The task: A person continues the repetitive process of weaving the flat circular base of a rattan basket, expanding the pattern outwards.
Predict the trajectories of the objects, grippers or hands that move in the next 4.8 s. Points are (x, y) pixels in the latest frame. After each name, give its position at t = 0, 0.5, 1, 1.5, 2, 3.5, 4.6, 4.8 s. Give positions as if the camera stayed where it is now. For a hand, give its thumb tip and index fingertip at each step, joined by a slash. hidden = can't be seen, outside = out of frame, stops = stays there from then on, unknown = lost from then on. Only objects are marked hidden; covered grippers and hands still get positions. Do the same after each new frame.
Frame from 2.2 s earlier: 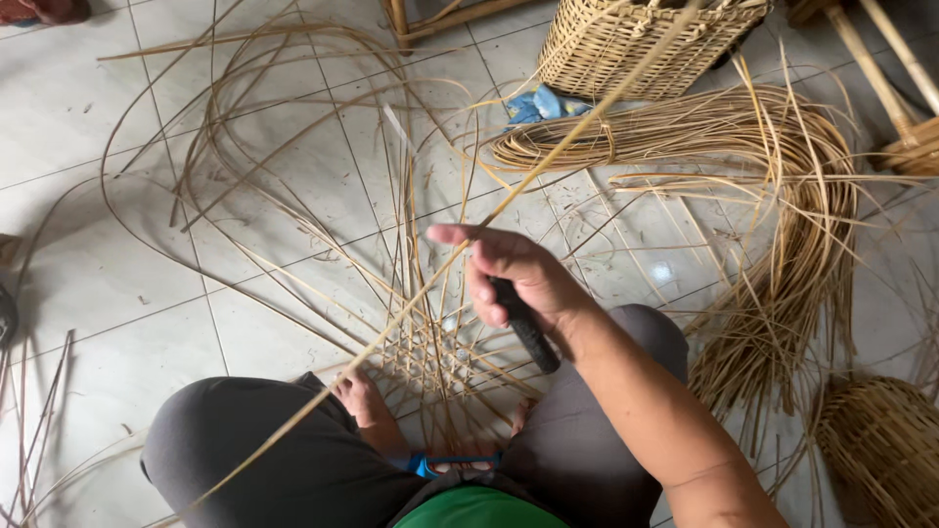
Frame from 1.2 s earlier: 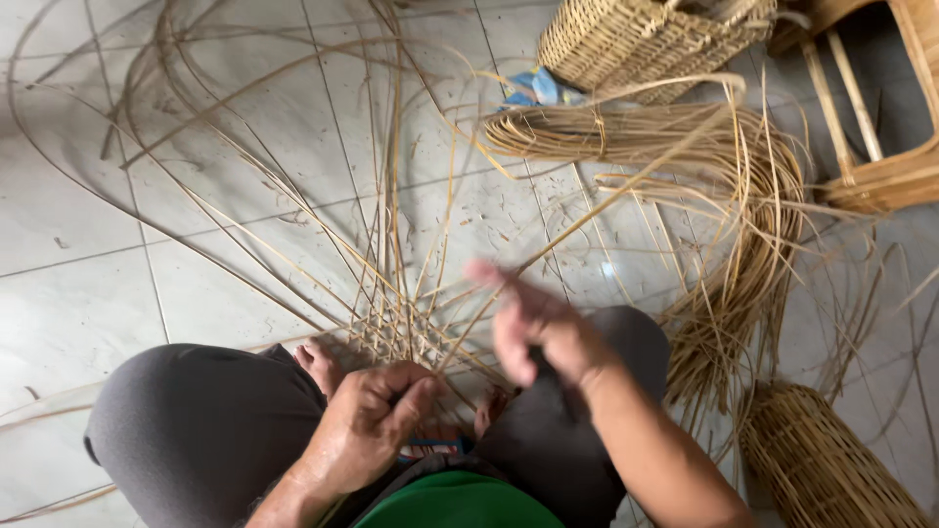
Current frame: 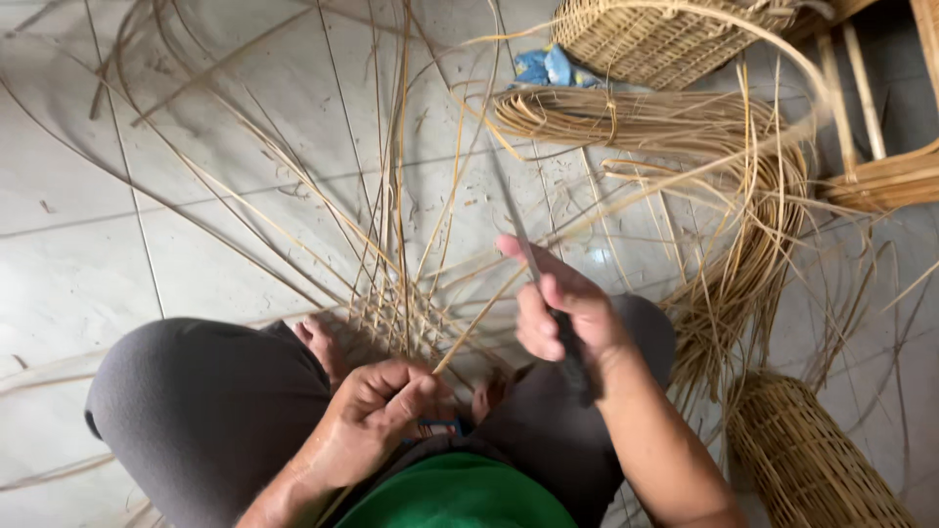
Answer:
black-handled knife: (534, 271) (527, 333) (536, 291) (534, 332) (507, 384) (454, 390) (465, 349) (466, 347)
long thin rattan strip: (506, 286) (532, 272) (517, 272) (521, 272) (521, 297) (501, 304) (520, 299) (518, 298)
left hand: (435, 385)/(444, 409) (442, 380)/(458, 407) (444, 392)/(452, 418) (439, 385)/(456, 409) (439, 390)/(448, 391) (429, 411)/(445, 428) (468, 364)/(481, 366) (459, 359)/(433, 383)
right hand: (538, 309)/(489, 264) (535, 337)/(473, 289) (520, 325)/(484, 279) (522, 330)/(480, 278) (493, 368)/(450, 328) (492, 405)/(432, 353) (476, 377)/(460, 299) (474, 373)/(463, 294)

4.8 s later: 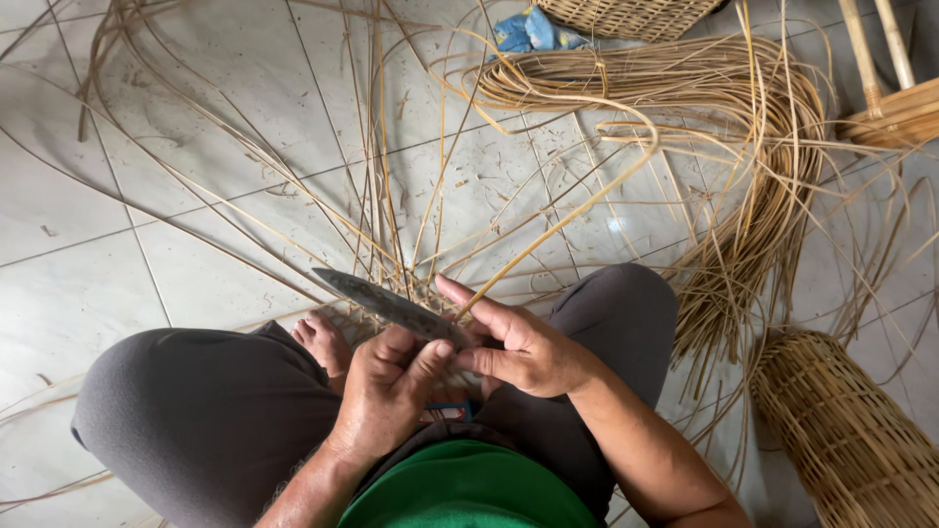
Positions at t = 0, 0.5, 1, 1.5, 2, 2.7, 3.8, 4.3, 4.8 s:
black-handled knife: (448, 331) (439, 338) (439, 323) (446, 324) (444, 319) (528, 315) (495, 292) (558, 268) (510, 278)
long thin rattan strip: (499, 276) (480, 272) (487, 272) (482, 262) (487, 267) (514, 271) (529, 277) (549, 295) (489, 279)
left hand: (443, 344)/(419, 370) (441, 341)/(458, 338) (439, 338)/(431, 355) (426, 331)/(444, 328) (435, 338)/(435, 346) (421, 376)/(433, 367) (373, 298)/(382, 316) (464, 368)/(471, 371) (416, 370)/(428, 374)
right hand: (457, 357)/(441, 277) (462, 356)/(433, 288) (449, 354)/(440, 282) (457, 351)/(445, 271) (454, 344)/(446, 264) (521, 327)/(495, 284) (511, 326)/(486, 315) (588, 323)/(515, 251) (527, 319)/(512, 276)

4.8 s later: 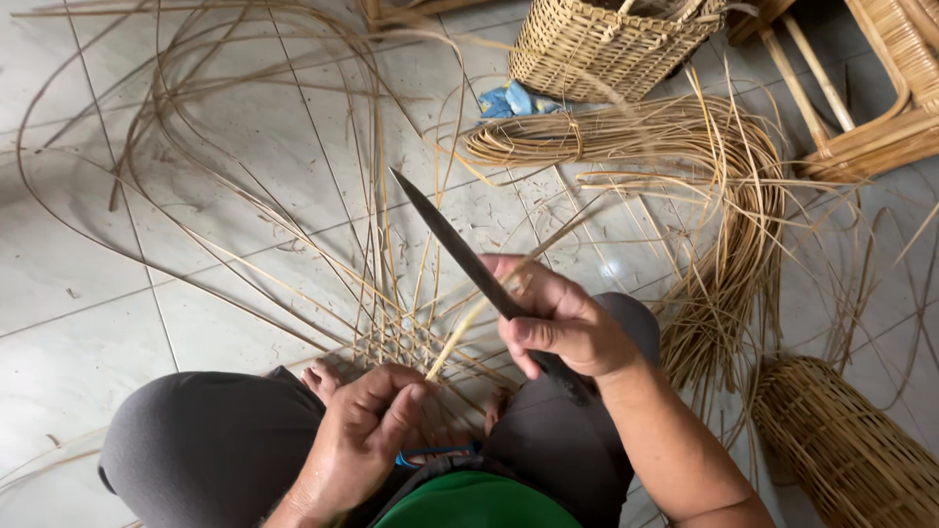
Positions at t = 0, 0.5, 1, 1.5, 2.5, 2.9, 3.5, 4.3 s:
black-handled knife: (499, 298) (496, 291) (455, 371) (452, 376) (539, 320) (507, 298) (474, 342) (497, 318)
long thin rattan strip: (481, 304) (483, 307) (475, 331) (476, 331) (495, 314) (488, 310) (459, 342) (487, 323)
left hand: (420, 393)/(431, 398) (450, 368)/(456, 367) (447, 367)/(450, 372) (438, 371)/(444, 356) (430, 405)/(432, 408) (440, 370)/(445, 366) (386, 282)/(387, 288) (435, 403)/(438, 400)
right hand: (515, 332)/(501, 297) (500, 320)/(474, 258) (482, 381)/(437, 324) (479, 385)/(439, 334) (526, 310)/(497, 262) (515, 316)/(489, 267) (484, 364)/(455, 315) (504, 345)/(476, 298)

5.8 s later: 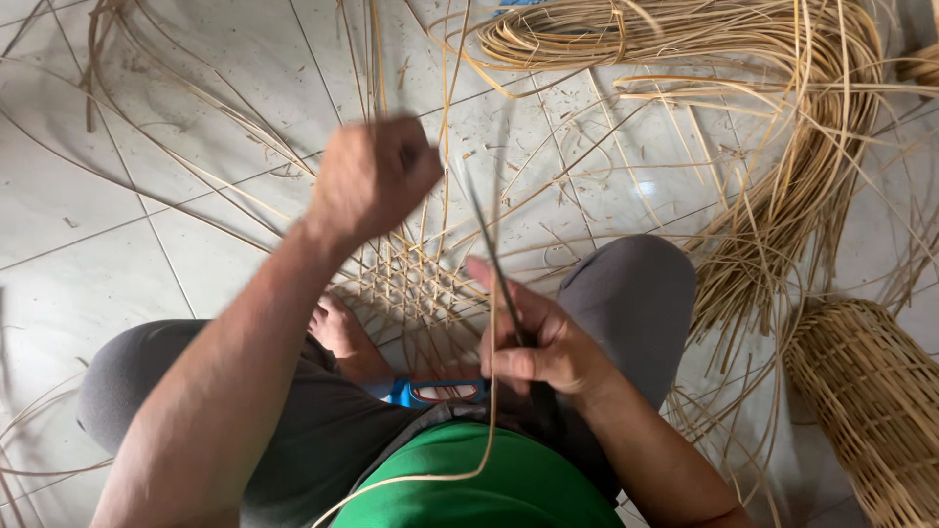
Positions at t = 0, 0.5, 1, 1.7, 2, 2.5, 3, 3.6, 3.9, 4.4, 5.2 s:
black-handled knife: (506, 296) (655, 379) (612, 180) (516, 274) (550, 259) (498, 281) (479, 302) (454, 314) (466, 299) (458, 305) (519, 308)
long thin rattan strip: (493, 315) (656, 299) (541, 228) (508, 276) (505, 270) (507, 254) (504, 259) (492, 255) (500, 246) (493, 257) (482, 270)
left hand: (430, 154)/(413, 173) (377, 10)/(359, 23) (479, 348)/(488, 287) (457, 331)/(478, 328) (447, 349)/(467, 337) (462, 322)/(485, 309) (455, 328)/(485, 320) (447, 326)/(457, 339) (442, 321)/(461, 300) (442, 326)/(453, 324) (441, 328)/(446, 322)
right hand: (495, 363)/(477, 263) (637, 434)/(615, 427) (554, 218)/(569, 174) (521, 312)/(473, 256) (535, 289)/(505, 236) (505, 311)/(480, 217) (495, 327)/(470, 242) (467, 334)/(448, 257) (478, 322)/(457, 245) (473, 317)/(449, 255) (501, 292)/(478, 222)

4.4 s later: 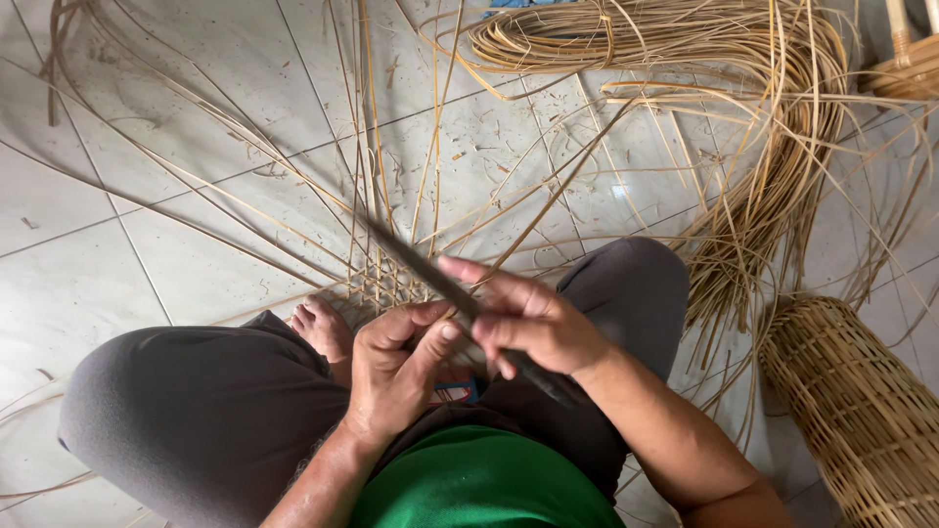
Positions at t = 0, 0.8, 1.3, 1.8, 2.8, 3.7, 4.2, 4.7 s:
black-handled knife: (467, 305) (531, 308) (557, 253) (522, 235) (626, 108) (552, 397) (460, 350) (496, 325)
long thin rattan strip: (503, 257) (492, 270) (500, 255) (506, 265) (565, 166) (510, 271) (509, 276) (521, 272)
left hand: (454, 327)/(463, 324) (451, 329)/(455, 322) (440, 343)/(448, 338) (481, 344)/(476, 330) (474, 289)/(486, 264) (466, 331)/(477, 318) (442, 351)/(449, 347) (477, 355)/(478, 357)
right hand: (484, 318)/(456, 255) (515, 292)/(487, 221) (532, 254)/(498, 202) (491, 279)/(486, 249) (554, 179)/(561, 108) (576, 395)/(519, 258) (485, 386)/(427, 277) (512, 378)/(462, 266)

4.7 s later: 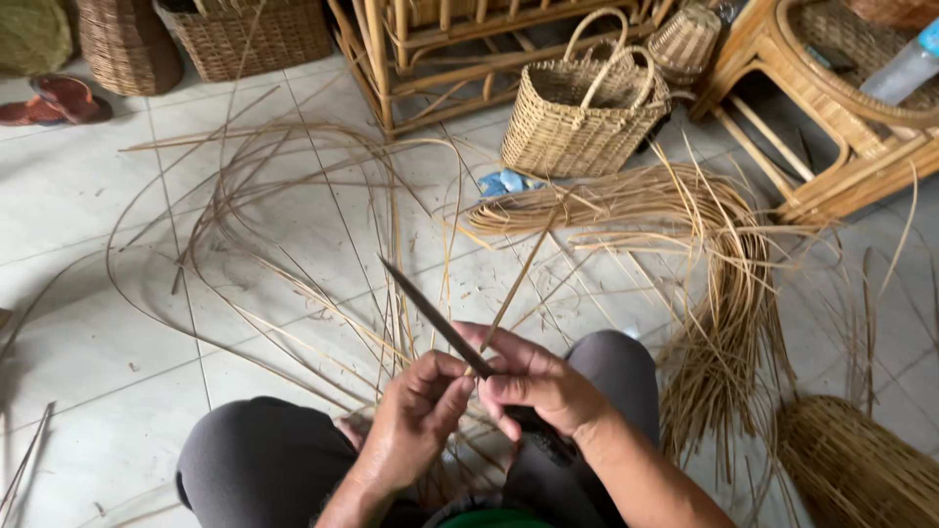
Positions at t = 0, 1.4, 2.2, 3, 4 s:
black-handled knife: (480, 367) (477, 350) (484, 383) (483, 345) (455, 375)
long thin rattan strip: (491, 330) (479, 317) (475, 328) (468, 334) (472, 326)
left hand: (470, 389)/(471, 393) (456, 366)/(467, 367) (440, 389)/(453, 388) (438, 393)/(452, 390) (445, 380)/(461, 371)
right hand: (492, 396)/(457, 335) (482, 362)/(452, 329) (483, 368)/(450, 325) (484, 359)/(461, 307) (464, 389)/(438, 341)

